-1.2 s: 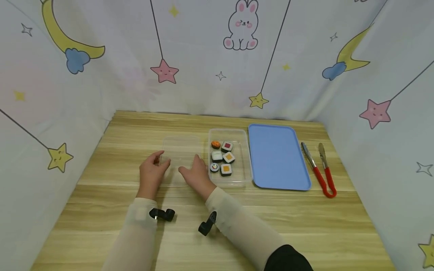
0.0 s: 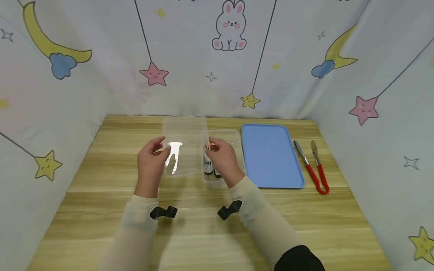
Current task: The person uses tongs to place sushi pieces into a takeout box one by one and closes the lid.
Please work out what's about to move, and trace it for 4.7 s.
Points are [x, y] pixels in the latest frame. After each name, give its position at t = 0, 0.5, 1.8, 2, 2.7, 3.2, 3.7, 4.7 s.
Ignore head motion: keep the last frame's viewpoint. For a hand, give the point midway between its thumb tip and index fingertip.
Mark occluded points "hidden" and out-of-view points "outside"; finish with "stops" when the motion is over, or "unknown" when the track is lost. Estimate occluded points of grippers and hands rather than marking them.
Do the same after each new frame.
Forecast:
clear plastic takeout box lid: [185, 145] [204, 142] [216, 134] [218, 132] [221, 131] [225, 134] [227, 138] [225, 146]
left hand: [165, 142] [178, 139] [190, 134] [192, 134] [194, 136] [195, 138] [197, 141] [198, 145]
right hand: [204, 143] [222, 140] [233, 135] [235, 134] [238, 135] stops

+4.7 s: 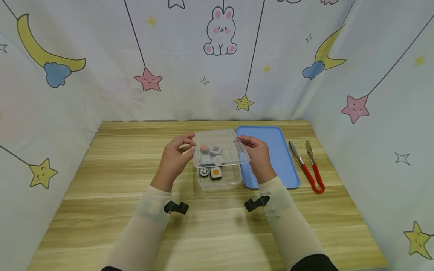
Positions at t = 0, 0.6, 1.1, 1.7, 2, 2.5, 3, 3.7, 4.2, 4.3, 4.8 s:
clear plastic takeout box lid: [219, 148] [218, 151] [218, 155] stops
left hand: [193, 147] [193, 147] [197, 153] [198, 156] [199, 156] [199, 156] [199, 156] [200, 156] [199, 156] [199, 154] [212, 157]
right hand: [232, 140] [232, 144] [232, 147] [232, 148] [232, 149] [232, 148] [230, 151] [232, 151] [232, 152] [232, 151] [217, 157]

